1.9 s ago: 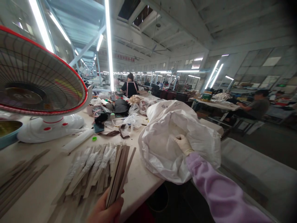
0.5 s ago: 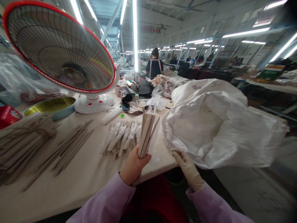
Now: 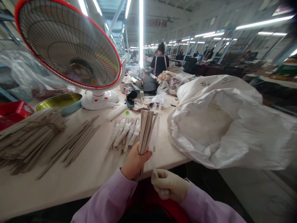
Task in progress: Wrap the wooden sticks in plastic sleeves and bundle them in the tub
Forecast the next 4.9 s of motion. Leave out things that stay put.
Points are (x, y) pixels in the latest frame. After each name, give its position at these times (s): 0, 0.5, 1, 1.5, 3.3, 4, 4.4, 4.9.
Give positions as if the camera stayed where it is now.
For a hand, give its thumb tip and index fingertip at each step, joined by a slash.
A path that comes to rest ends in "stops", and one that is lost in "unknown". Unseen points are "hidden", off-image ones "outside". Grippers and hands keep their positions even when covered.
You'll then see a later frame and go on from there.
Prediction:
bundle of flat wooden sticks: (144, 139) (141, 147) (139, 164) (138, 163) (152, 141) (148, 159) (149, 159) (141, 155)
clear plastic sleeve: (154, 162) (168, 149) (163, 138) (153, 146) (160, 137) hidden hidden hidden
flat wooden stick: hidden hidden (150, 150) (150, 151) (161, 139) hidden hidden hidden
clear plastic sleeve: hidden hidden hidden hidden hidden (174, 135) (171, 137) (163, 139)
flat wooden stick: hidden hidden hidden hidden hidden (159, 154) (160, 153) (158, 145)
left hand: (152, 153)/(147, 151) (147, 150)/(144, 153) (145, 171)/(141, 176) (146, 167)/(143, 173) (159, 148)/(154, 151) (154, 165)/(151, 166) (156, 166)/(154, 165) (151, 161)/(146, 162)
right hand: (153, 182)/(154, 183) (167, 157)/(168, 163) (162, 135)/(162, 139) (152, 146)/(155, 152) (210, 131)/(213, 134) (175, 133)/(175, 137) (173, 132)/(173, 136) (158, 149)/(158, 151)

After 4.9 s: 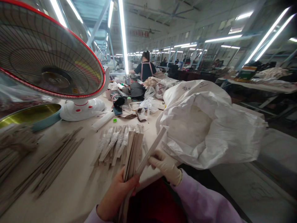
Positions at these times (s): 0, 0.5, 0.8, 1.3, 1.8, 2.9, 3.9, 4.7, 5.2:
bundle of flat wooden sticks: (130, 170) (134, 163) (128, 151) (135, 156) (141, 151) (129, 174) (124, 170) (129, 171) (140, 171)
clear plastic sleeve: (152, 149) (146, 157) (148, 140) (148, 140) hidden hidden hidden hidden hidden
flat wooden stick: (148, 156) (149, 151) (149, 143) (149, 143) hidden hidden hidden hidden hidden
clear plastic sleeve: hidden hidden hidden hidden (177, 137) (162, 143) (149, 147) (151, 168) (154, 171)
flat wooden stick: hidden hidden hidden hidden hidden (140, 162) (143, 156) (152, 164) (156, 162)
left hand: (141, 176)/(136, 177) (143, 164)/(139, 169) (135, 150)/(133, 155) (144, 161)/(140, 167) (151, 160)/(148, 153) (135, 177)/(135, 188) (134, 174)/(129, 182) (139, 176)/(134, 182) (147, 180)/(143, 187)
right hand: (148, 161)/(148, 163) (152, 153)/(143, 158) (191, 132)/(189, 132) (189, 136)/(191, 138) (174, 139)/(177, 142) (160, 142)/(163, 149) (146, 153)/(143, 158) (157, 148)/(147, 151) (152, 151)/(151, 153)

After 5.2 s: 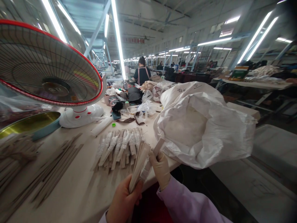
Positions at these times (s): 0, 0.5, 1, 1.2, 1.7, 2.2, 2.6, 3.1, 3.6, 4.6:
bundle of flat wooden sticks: (137, 172) (133, 149) (133, 152) (145, 163) (141, 150) (132, 151) (128, 164) (132, 171) (129, 169) (125, 169)
clear plastic sleeve: (146, 168) (141, 140) (149, 148) (149, 148) (149, 148) hidden hidden hidden hidden hidden
flat wooden stick: (150, 161) (141, 136) (149, 148) (149, 148) (149, 148) hidden hidden hidden hidden hidden
clear plastic sleeve: hidden hidden hidden hidden (170, 131) (145, 176) (149, 153) (154, 143) (148, 157) (138, 165)
flat wooden stick: hidden hidden hidden hidden hidden hidden hidden (146, 168) (143, 165) (142, 158)
left hand: (144, 180)/(141, 187) (140, 151)/(139, 152) (138, 158)/(138, 157) (143, 171)/(146, 171) (149, 160)/(149, 158) (140, 160)/(137, 159) (132, 160)/(135, 162) (138, 174)/(137, 179) (134, 174)/(132, 179) (132, 174)/(129, 181)
right hand: (148, 152)/(147, 154) (155, 144)/(152, 143) (188, 131)/(189, 131) (189, 130)/(192, 133) (170, 139)/(171, 143) (140, 182)/(140, 183) (147, 153)/(151, 161) (152, 141)/(153, 144) (151, 145)/(153, 150) (147, 149)/(139, 154)

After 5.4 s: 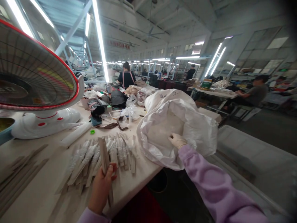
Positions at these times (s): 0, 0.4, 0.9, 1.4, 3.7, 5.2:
bundle of flat wooden sticks: (105, 164) (114, 174) (122, 158) (122, 155) (106, 174) (105, 171)
clear plastic sleeve: hidden hidden (152, 140) (132, 176) (117, 172) hidden
left hand: (115, 164)/(114, 164) (123, 177)/(122, 178) (131, 168)/(129, 162) (130, 165)/(127, 168) (114, 181)/(112, 192) (111, 177)/(115, 180)
right hand: (165, 137)/(168, 139) (166, 138)/(169, 140) (152, 142)/(154, 145) (128, 163)/(127, 166) (116, 167)/(121, 174) (120, 170)/(121, 173)

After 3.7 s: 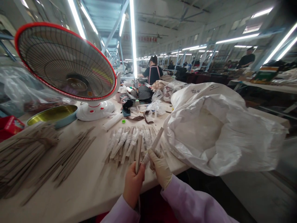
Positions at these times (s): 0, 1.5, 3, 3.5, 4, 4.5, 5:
bundle of flat wooden sticks: (138, 156) (138, 153) (141, 153) (142, 159) (144, 165) (140, 167) (142, 165)
clear plastic sleeve: hidden (156, 155) (157, 155) (158, 148) (161, 148) (159, 149) (156, 155)
left hand: (145, 164)/(143, 172) (143, 160)/(145, 163) (147, 161)/(144, 161) (140, 166)/(138, 165) (145, 175)/(143, 182) (142, 176)/(140, 182) (146, 176)/(144, 181)
right hand: (147, 152)/(150, 160) (151, 156)/(151, 159) (148, 159)/(147, 157) (160, 148)/(160, 152) (160, 148)/(159, 149) (159, 151)/(157, 150) (151, 160)/(151, 161)

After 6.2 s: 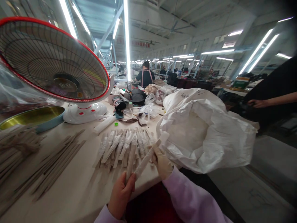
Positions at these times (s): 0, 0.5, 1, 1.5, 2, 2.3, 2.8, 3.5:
bundle of flat wooden sticks: (130, 166) (137, 153) (139, 150) (141, 150) (112, 160) (117, 148) (135, 164) (139, 165)
clear plastic sleeve: (146, 160) (145, 156) (152, 148) (152, 148) (152, 148) (152, 148) hidden hidden
flat wooden stick: (145, 162) (149, 149) (153, 152) (153, 152) (153, 152) (153, 152) hidden hidden
clear plastic sleeve: hidden hidden hidden (163, 153) (137, 168) (134, 184) (151, 147) (150, 149)
left hand: (136, 173)/(134, 182) (145, 160)/(143, 166) (145, 153)/(143, 151) (151, 158)/(149, 153) (123, 153)/(122, 152) (125, 151)/(126, 150) (132, 170)/(139, 175) (136, 172)/(143, 178)
right hand: (154, 149)/(146, 153) (157, 145)/(149, 147) unknown

